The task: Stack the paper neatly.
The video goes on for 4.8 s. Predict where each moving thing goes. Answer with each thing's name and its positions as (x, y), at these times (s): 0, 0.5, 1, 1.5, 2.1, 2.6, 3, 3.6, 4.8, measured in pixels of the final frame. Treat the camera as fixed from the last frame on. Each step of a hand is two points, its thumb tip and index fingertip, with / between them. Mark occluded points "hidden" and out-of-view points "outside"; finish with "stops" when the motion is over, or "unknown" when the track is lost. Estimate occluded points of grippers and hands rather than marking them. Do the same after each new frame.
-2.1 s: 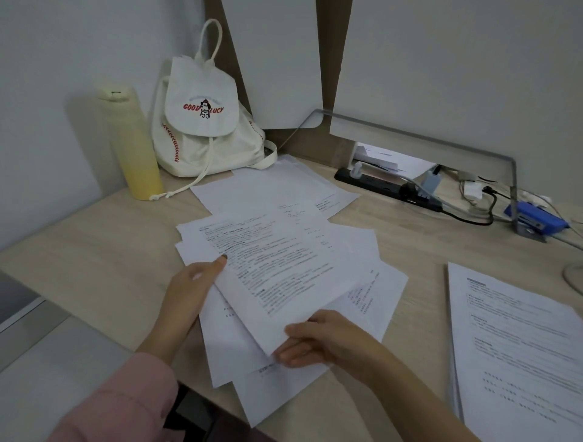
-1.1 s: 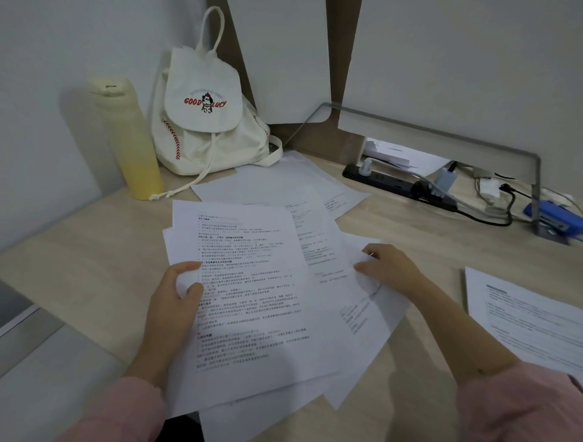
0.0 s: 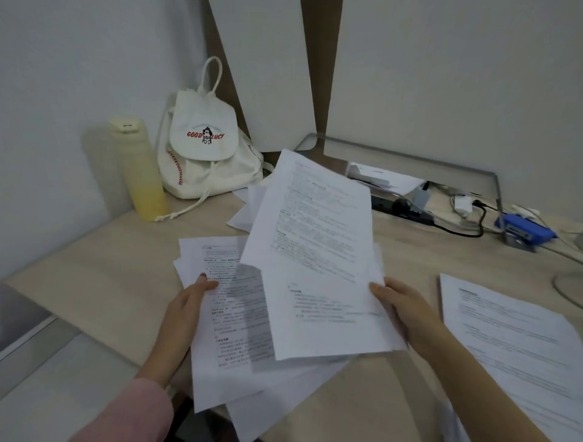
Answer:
loose bundle of printed papers: (239, 324) (216, 369) (214, 346) (209, 357) (235, 334) (260, 322) (263, 321) (259, 321) (260, 378)
printed paper sheet: (314, 221) (262, 283) (276, 286) (317, 291) (306, 280) (255, 314) hidden hidden hidden
printed paper sheet: (323, 310) (281, 366) (279, 362) (249, 319) (232, 320) hidden hidden hidden hidden
paper sheet with boxed text: (340, 256) (340, 256) (340, 256) (340, 256) (340, 256) (340, 256) (340, 256) (343, 272) (255, 318)
left hand: (211, 275)/(222, 279) (220, 291)/(220, 294) (213, 287)/(223, 291) (217, 289)/(217, 293) (195, 286)/(191, 268) (213, 290)/(204, 266) (208, 294)/(217, 279) (210, 294)/(222, 283) (212, 280)/(222, 287)
right hand: (370, 287)/(362, 287) (304, 309)/(331, 292) (345, 291)/(349, 303) (380, 305)/(376, 294) (375, 286)/(370, 291) (322, 313)/(319, 322) (372, 301)/(407, 285) (381, 298)/(386, 302) (327, 331)/(305, 325)

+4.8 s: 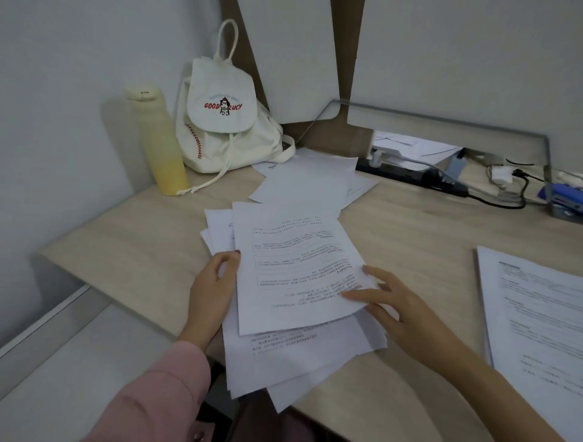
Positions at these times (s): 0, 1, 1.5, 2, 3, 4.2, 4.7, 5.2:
loose bundle of printed papers: (287, 346) (248, 299) (228, 235) (285, 278) (288, 286) (264, 346) (292, 298) (290, 298)
paper sheet with boxed text: (296, 266) (346, 278) (283, 274) (277, 256) (286, 276) hidden hidden hidden
printed sheet with handwritten marks: (357, 187) (357, 187) (357, 187) (353, 182) (362, 199) (307, 316) (306, 294) (297, 350)
printed sheet with blank back: (305, 182) (305, 182) (305, 182) (306, 180) (340, 184) (349, 233) (328, 161) (313, 263)
left hand: (236, 250)/(247, 257) (229, 246)/(241, 238) (252, 258)/(250, 266) (228, 256)/(229, 264) (223, 261)/(238, 250) (229, 254)/(239, 258) (233, 261)/(229, 251) (232, 261)/(207, 232)
right hand: (358, 301)/(335, 294) (396, 211)/(384, 205) (267, 224)/(246, 217) (343, 195)/(348, 200) (380, 237)/(370, 228) (422, 252)/(412, 259) (395, 232)/(380, 211) (305, 314)/(299, 323)

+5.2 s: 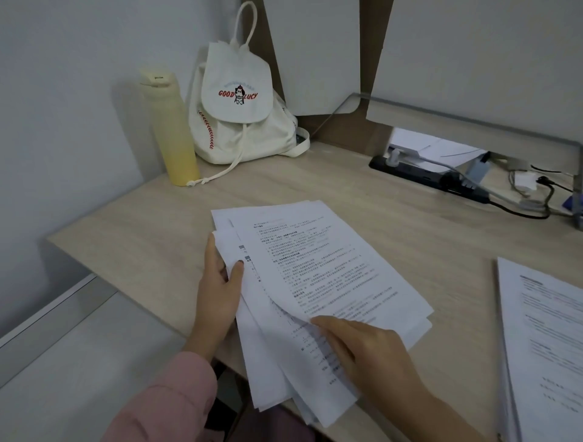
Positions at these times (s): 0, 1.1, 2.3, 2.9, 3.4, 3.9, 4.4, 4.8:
loose bundle of printed papers: (301, 301) (313, 307) (383, 318) (403, 316) (384, 301) (394, 313) (404, 288) (464, 212)
thick stack of printed papers: (547, 346) (547, 346) (547, 346) outside outside (415, 313) (409, 290) hidden
printed sheet with blank back: (328, 269) (320, 310) hidden hidden hidden hidden hidden hidden
left hand: (242, 259)/(218, 229) (253, 276)/(243, 255) (344, 297)/(337, 263) (366, 288)/(365, 258) (345, 281)/(349, 253) (348, 254)/(345, 258) (364, 267)/(364, 243) (395, 216)/(377, 186)
right hand: (318, 323)/(310, 331) (316, 439)/(306, 331) (488, 315)/(485, 296) outside outside (479, 297)/(472, 286) (458, 285)/(460, 278) (496, 272)/(492, 233)

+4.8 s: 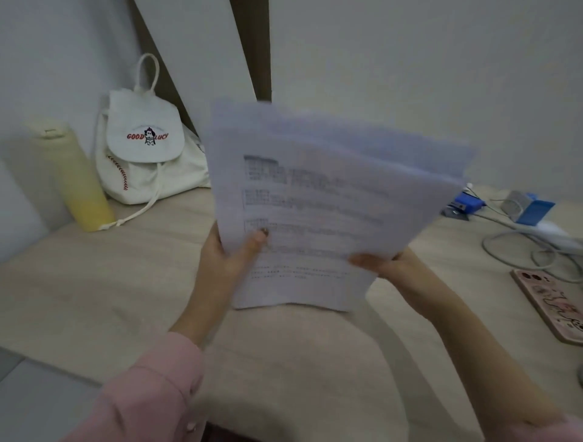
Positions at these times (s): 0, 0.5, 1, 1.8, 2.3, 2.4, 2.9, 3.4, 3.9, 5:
loose bundle of printed papers: (319, 219) (315, 226) (313, 233) (321, 225) (321, 246) (318, 255) (327, 223) (328, 232) (322, 252) (313, 274)
left hand: (268, 230)/(254, 207) (270, 244)/(258, 219) (237, 104)/(235, 130) (282, 216)/(267, 193) (272, 234)/(265, 212) (275, 239)/(268, 221) (357, 141)/(339, 105) (271, 149)/(273, 143) (233, 232)/(234, 210) (230, 263)/(238, 252)
right hand: (348, 260)/(344, 231) (347, 257)/(339, 236) (352, 244)/(342, 223) (361, 237)/(354, 218) (353, 258)/(347, 230) (348, 259)/(345, 231) (367, 219)/(357, 206) (443, 246)/(421, 238) (403, 243)/(395, 225) (381, 278)/(379, 249)

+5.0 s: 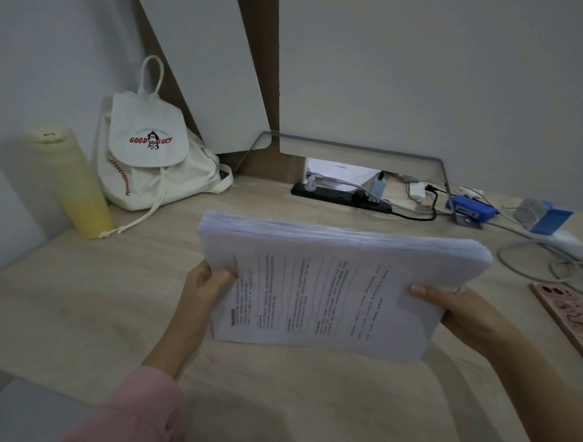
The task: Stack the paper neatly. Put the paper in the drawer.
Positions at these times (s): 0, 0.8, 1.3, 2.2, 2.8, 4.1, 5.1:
loose bundle of printed papers: (328, 292) (341, 267) (301, 247) (340, 236) (316, 243) outside outside
left hand: (239, 280)/(248, 267) (205, 237)/(245, 248) (254, 222)/(250, 203) (280, 249)/(285, 233) (248, 246)/(257, 238) outside outside
right hand: (402, 296)/(399, 264) (398, 272)/(387, 266) (376, 305)/(364, 285) (390, 277)/(379, 255) (376, 261)/(361, 244) outside outside

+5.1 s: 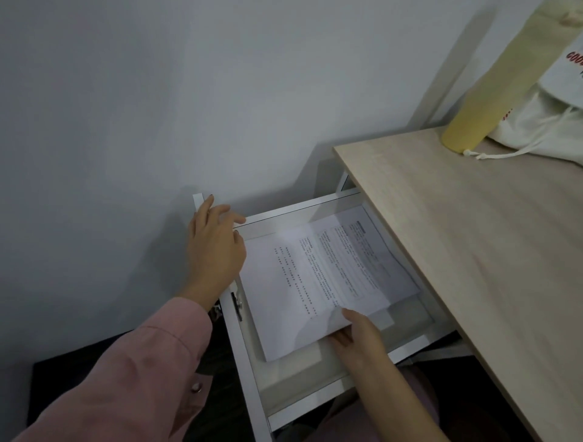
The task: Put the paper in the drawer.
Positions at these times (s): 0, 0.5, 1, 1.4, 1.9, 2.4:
white desk drawer: (332, 305) (332, 305) (332, 305) (330, 302) (353, 293) (384, 292)
left hand: (230, 230)/(240, 218) (215, 235)/(210, 194) (221, 233)/(208, 190) (249, 256)/(211, 224) (332, 242)/(294, 228) (411, 219)/(391, 209)
right hand: (332, 308)/(328, 305) (287, 310)/(311, 275) (244, 339)/(265, 305) (268, 291)/(286, 263) (492, 285)/(501, 258) (512, 289)/(503, 259)

